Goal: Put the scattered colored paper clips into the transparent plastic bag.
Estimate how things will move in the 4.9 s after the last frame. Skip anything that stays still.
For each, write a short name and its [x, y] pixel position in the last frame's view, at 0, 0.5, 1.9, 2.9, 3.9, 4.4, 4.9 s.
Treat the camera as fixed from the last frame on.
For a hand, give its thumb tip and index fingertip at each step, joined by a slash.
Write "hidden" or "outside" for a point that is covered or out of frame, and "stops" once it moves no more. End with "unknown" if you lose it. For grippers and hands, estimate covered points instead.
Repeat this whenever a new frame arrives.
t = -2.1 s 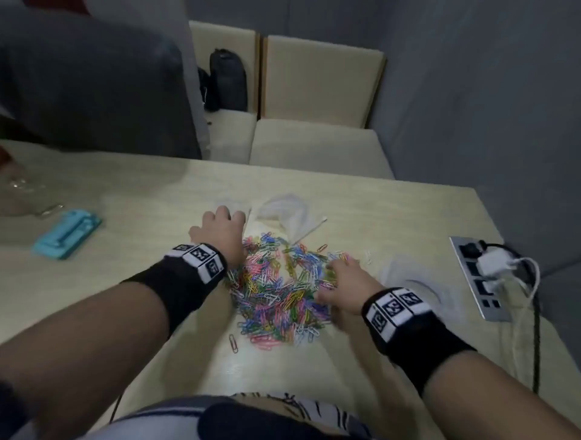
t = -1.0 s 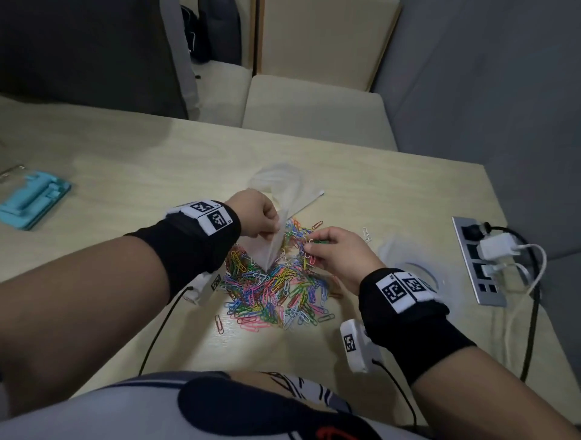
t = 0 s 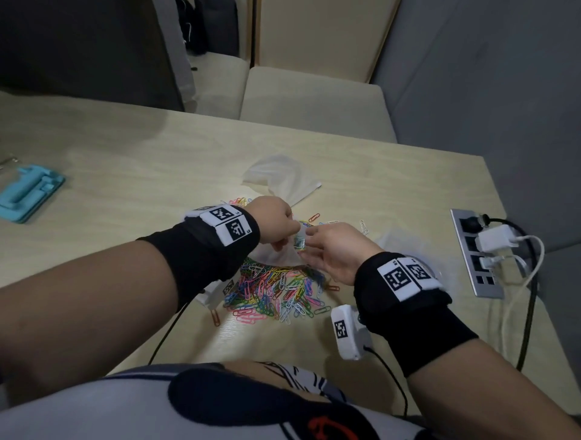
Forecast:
transparent plastic zip bag: [280, 251] [278, 243] [281, 244] [271, 239] [278, 244] [269, 232] [264, 239]
pile of colored paper clips: [274, 289] [260, 285] [276, 287] [262, 283] [277, 290] [272, 282] [261, 281]
left hand: [292, 225]/[287, 237] [278, 208]/[273, 220] [286, 214]/[287, 219] [273, 213]/[279, 208] [283, 217]/[289, 213] [269, 203]/[274, 204] [265, 205]/[258, 226]
right hand: [304, 242]/[297, 233] [267, 302]/[283, 256] [301, 238]/[303, 238] [301, 260]/[297, 253] [298, 229]/[291, 218] [318, 318]/[334, 276] [294, 274]/[296, 258]

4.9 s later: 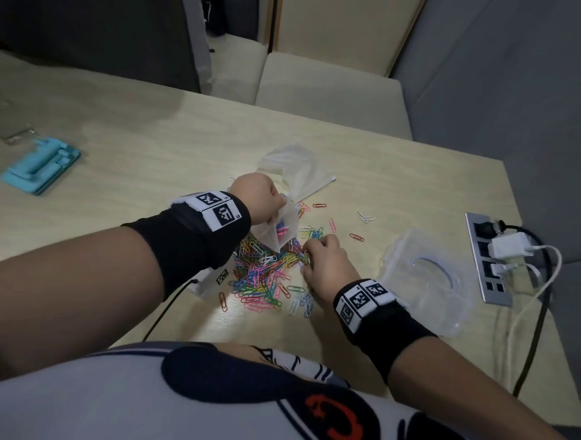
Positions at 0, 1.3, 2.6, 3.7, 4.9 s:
transparent plastic zip bag: [278, 229] [282, 227] [292, 235] [270, 208] [290, 226]
pile of colored paper clips: [271, 270] [278, 276] [278, 276] [260, 270] [283, 277]
left hand: [280, 195]/[273, 216] [282, 193]/[290, 203] [304, 197]/[307, 202] [270, 152]/[277, 156] [296, 189]/[307, 193]
right hand: [303, 266]/[306, 250] [314, 204]/[308, 207] [318, 224]/[318, 220] [261, 288]/[264, 245] [317, 195]/[318, 200]

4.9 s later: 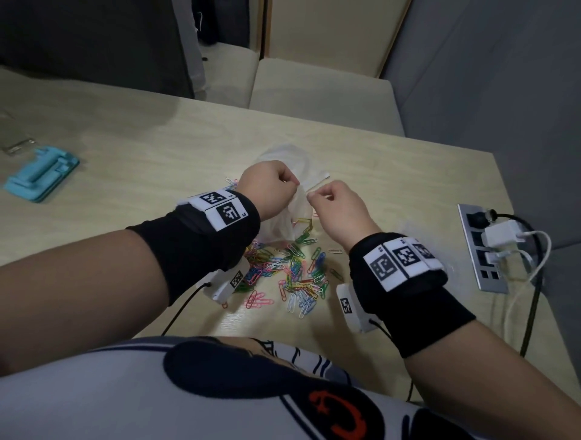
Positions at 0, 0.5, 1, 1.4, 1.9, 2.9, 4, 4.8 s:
transparent plastic zip bag: [284, 220] [284, 221] [277, 210] [276, 209] [280, 213] [278, 211] [265, 211] [269, 223]
pile of colored paper clips: [281, 270] [281, 270] [281, 270] [267, 261] [271, 264] [271, 263] [259, 265] [266, 271]
left hand: [289, 184]/[299, 187] [291, 184]/[299, 189] [274, 168]/[284, 170] [274, 169]/[284, 172] [282, 178]/[290, 180] [273, 170]/[284, 174] [272, 171]/[267, 176] [278, 184]/[275, 200]
right hand: [309, 189]/[311, 194] [319, 191]/[310, 205] [302, 298]/[329, 260] [284, 271]/[293, 236] [302, 249]/[306, 243] [326, 191]/[317, 191] [294, 253]/[293, 247] [294, 208]/[288, 199]

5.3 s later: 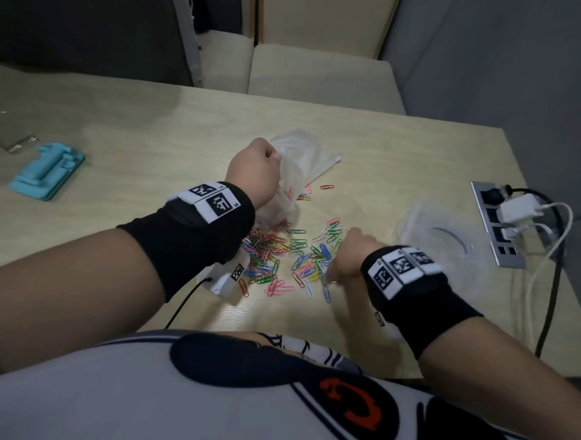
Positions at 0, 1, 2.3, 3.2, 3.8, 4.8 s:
transparent plastic zip bag: [281, 200] [285, 199] [265, 177] [277, 185] [279, 198] [283, 194]
pile of colored paper clips: [283, 256] [276, 256] [256, 249] [282, 249] stops
left hand: [273, 149]/[275, 156] [282, 154]/[280, 162] [247, 134]/[251, 141] [274, 143]/[272, 155] [280, 154]/[281, 164] [275, 149]/[276, 160]
right hand: [324, 281]/[352, 245] [318, 240]/[311, 237] [271, 233]/[271, 215] [314, 190]/[317, 183] [298, 164]/[291, 161] [305, 151]/[300, 176]

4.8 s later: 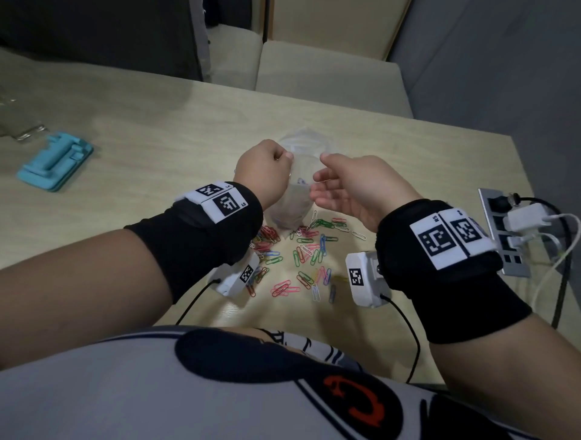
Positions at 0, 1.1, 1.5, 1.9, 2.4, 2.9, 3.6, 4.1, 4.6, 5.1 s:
transparent plastic zip bag: [295, 195] [230, 169] [260, 189] [271, 191] [254, 185] [226, 170] [246, 179] [272, 193] [279, 200] [284, 195]
pile of colored paper clips: [293, 252] [268, 224] [277, 237] [281, 237] [281, 237] [281, 237] [273, 237] [294, 243] [294, 243] [284, 242]
left hand: [289, 149]/[290, 160] [209, 122]/[213, 129] [255, 148]/[256, 157] [269, 155]/[269, 165] [246, 142]/[251, 152] [211, 127]/[217, 137] [239, 139]/[244, 148] [273, 156]/[273, 165] [280, 159]/[282, 170] [280, 161]/[282, 171]
right hand: [321, 153]/[315, 178] [267, 249]/[254, 232] [297, 230]/[293, 225] [287, 184]/[291, 176] [283, 155]/[270, 151] [265, 173]/[257, 152] [292, 218]/[285, 213] [311, 181]/[309, 173] [303, 179]/[292, 170] [299, 245]/[303, 226]

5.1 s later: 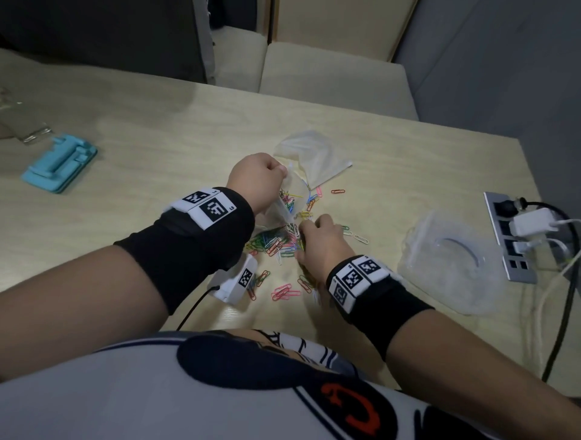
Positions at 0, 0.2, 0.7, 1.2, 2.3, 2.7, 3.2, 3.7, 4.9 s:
transparent plastic zip bag: [285, 198] [283, 198] [281, 198] [271, 198] [211, 167] [231, 173] [263, 184] [282, 193] [296, 216]
pile of colored paper clips: [285, 245] [287, 245] [291, 247] [291, 247] [273, 255] [286, 254] stops
left hand: [281, 164]/[284, 174] [281, 162]/[283, 173] [279, 161]/[281, 172] [271, 159]/[276, 169] [205, 131]/[210, 138] [228, 141]/[232, 150] [265, 151]/[266, 160] [283, 159]/[286, 169] [304, 183]/[303, 192]
right hand: [300, 248]/[305, 229] [322, 243]/[313, 235] [323, 196]/[326, 186] [293, 189]/[280, 178] [252, 219]/[248, 217] [263, 180]/[271, 161] [293, 199]/[292, 199] [287, 222]/[285, 204] [352, 256]/[337, 234]

